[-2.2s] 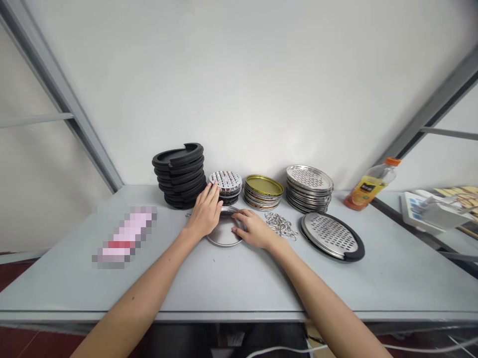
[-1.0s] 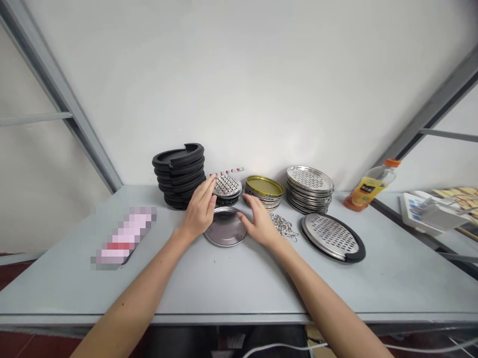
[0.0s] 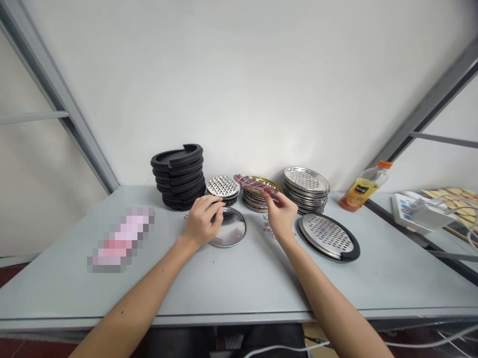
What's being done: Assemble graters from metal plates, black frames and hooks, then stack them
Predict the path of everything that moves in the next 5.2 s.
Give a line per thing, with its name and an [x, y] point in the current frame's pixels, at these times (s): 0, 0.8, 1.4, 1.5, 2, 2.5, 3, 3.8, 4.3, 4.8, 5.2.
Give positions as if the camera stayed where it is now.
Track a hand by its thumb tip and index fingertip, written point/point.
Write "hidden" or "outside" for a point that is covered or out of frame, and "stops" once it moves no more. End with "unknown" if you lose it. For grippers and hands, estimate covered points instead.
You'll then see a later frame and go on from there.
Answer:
small spiked perforated metal disc: [252, 185] [257, 185] [238, 198] [234, 200] [225, 212] [225, 218] [225, 221] [225, 222] [228, 224] stops
left hand: [221, 210]/[227, 207] [223, 209]/[221, 193] [213, 204]/[218, 194] [209, 206]/[216, 201] [207, 215]/[214, 214] [208, 218]/[214, 216] [209, 217]/[214, 216] [209, 218]/[214, 218] [211, 223]/[214, 221] stops
right hand: [266, 194]/[265, 190] [267, 191]/[266, 190] [253, 199]/[252, 196] [250, 201]/[249, 199] [243, 210]/[238, 208] [244, 215]/[237, 211] [246, 224]/[237, 218] [245, 227]/[238, 220] [248, 224]/[240, 217] [248, 221]/[242, 202] [236, 228]/[235, 217]

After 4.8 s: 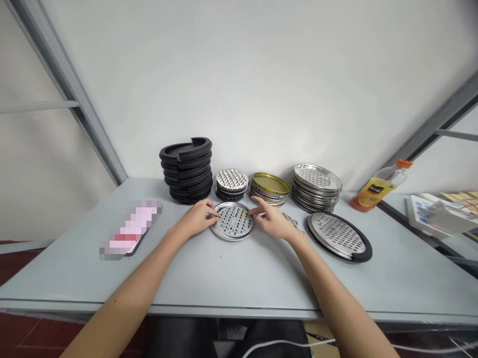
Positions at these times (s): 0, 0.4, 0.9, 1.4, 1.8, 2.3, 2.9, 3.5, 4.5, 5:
plain round metal base plate: [232, 229] [232, 229] [231, 228] [231, 227] [236, 230] [239, 233] [237, 238] [235, 232] stops
small spiked perforated metal disc: [234, 221] [233, 222] [231, 222] [231, 221] [236, 225] [240, 229] [236, 233] [234, 227] stops
left hand: [219, 218]/[221, 217] [219, 220]/[221, 217] [217, 239]/[220, 218] [220, 240]/[225, 206] [225, 235]/[228, 209] [224, 245]/[230, 207] [231, 257]/[236, 209] [237, 249]/[234, 211] [233, 253]/[233, 210] [233, 253]/[233, 211]
right hand: [256, 217]/[250, 198] [244, 224]/[242, 213] [239, 226]/[238, 216] [239, 225]/[237, 212] [239, 222]/[236, 211] [258, 213]/[248, 212] [248, 220]/[237, 214] [246, 217]/[240, 215] [241, 216]/[237, 213] [236, 218]/[234, 209]

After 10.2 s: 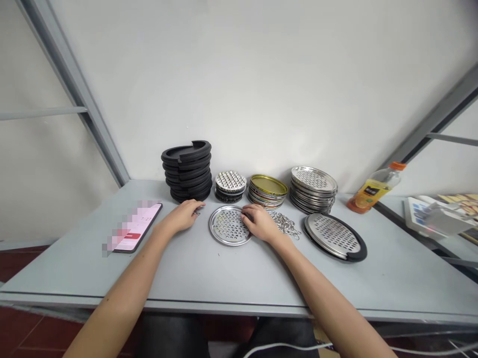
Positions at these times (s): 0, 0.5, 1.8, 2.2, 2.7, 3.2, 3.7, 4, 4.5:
rimmed perforated metal lid: [314, 179] [314, 179] [314, 179] [314, 179] [314, 179] [313, 178] [272, 176] [242, 193] [234, 199]
small metal hook: [197, 212] [206, 207] hidden hidden hidden hidden hidden hidden hidden
left hand: [196, 214]/[206, 206] [210, 209]/[216, 205] [225, 237]/[226, 211] [225, 236]/[224, 212] [225, 236]/[225, 213] [225, 235]/[226, 213] [225, 229]/[226, 208] [222, 210]/[224, 202] [218, 200]/[216, 208]
right hand: [241, 215]/[239, 216] [241, 216]/[240, 214] [257, 201]/[252, 197] [289, 189]/[290, 180] [308, 189]/[308, 183] [312, 184]/[310, 182] [296, 182]/[294, 179] [268, 192]/[262, 191] [261, 194]/[257, 189]

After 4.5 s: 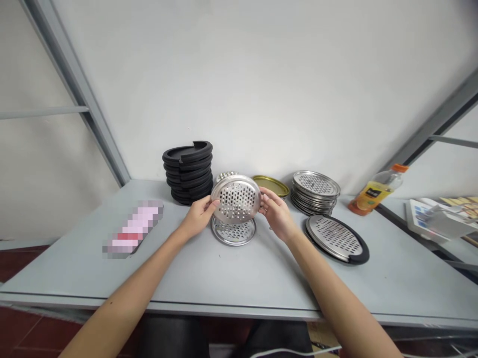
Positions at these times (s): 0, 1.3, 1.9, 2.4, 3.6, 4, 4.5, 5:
plain round metal base plate: [234, 237] [234, 237] [234, 237] [231, 244] [233, 244] [232, 244] [234, 241] [234, 215]
rimmed perforated metal lid: [236, 200] [234, 215] [233, 222] [232, 225] [232, 226] [233, 225] [233, 224] [234, 210]
left hand: [220, 201]/[218, 209] [219, 204]/[218, 202] [225, 247]/[222, 196] [226, 248]/[224, 200] [225, 249]/[227, 209] [226, 250]/[227, 207] [228, 245]/[229, 213] [224, 215]/[224, 206]
right hand: [263, 196]/[258, 190] [236, 241]/[242, 197] [236, 243]/[238, 205] [237, 246]/[237, 208] [238, 248]/[237, 211] [237, 248]/[237, 212] [238, 241]/[236, 211] [244, 219]/[241, 209]

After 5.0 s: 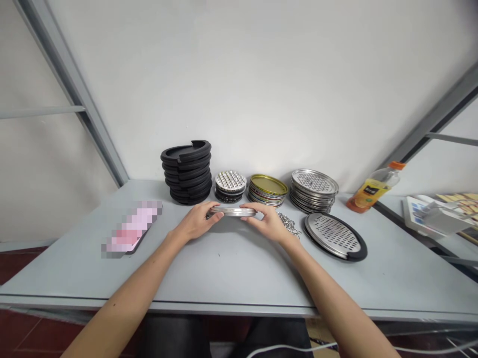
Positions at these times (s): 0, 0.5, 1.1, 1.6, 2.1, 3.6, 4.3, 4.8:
plain round metal base plate: [233, 214] [235, 205] [236, 199] [233, 210] [238, 218] [235, 219] [232, 223] [234, 231]
rimmed perforated metal lid: [233, 209] [235, 193] hidden hidden hidden [235, 211] [232, 213] [232, 219]
left hand: [224, 214]/[223, 205] [224, 209]/[222, 210] [224, 204]/[226, 212] [219, 199]/[223, 203] [227, 208]/[232, 208] [230, 228]/[232, 208] [230, 229]/[229, 206] [230, 237]/[227, 204]
right hand: [243, 218]/[240, 208] [245, 212]/[245, 198] [252, 203]/[242, 202] [248, 206]/[243, 208] [254, 201]/[244, 204] [250, 216]/[242, 208] [240, 225]/[234, 212] [245, 233]/[234, 219]

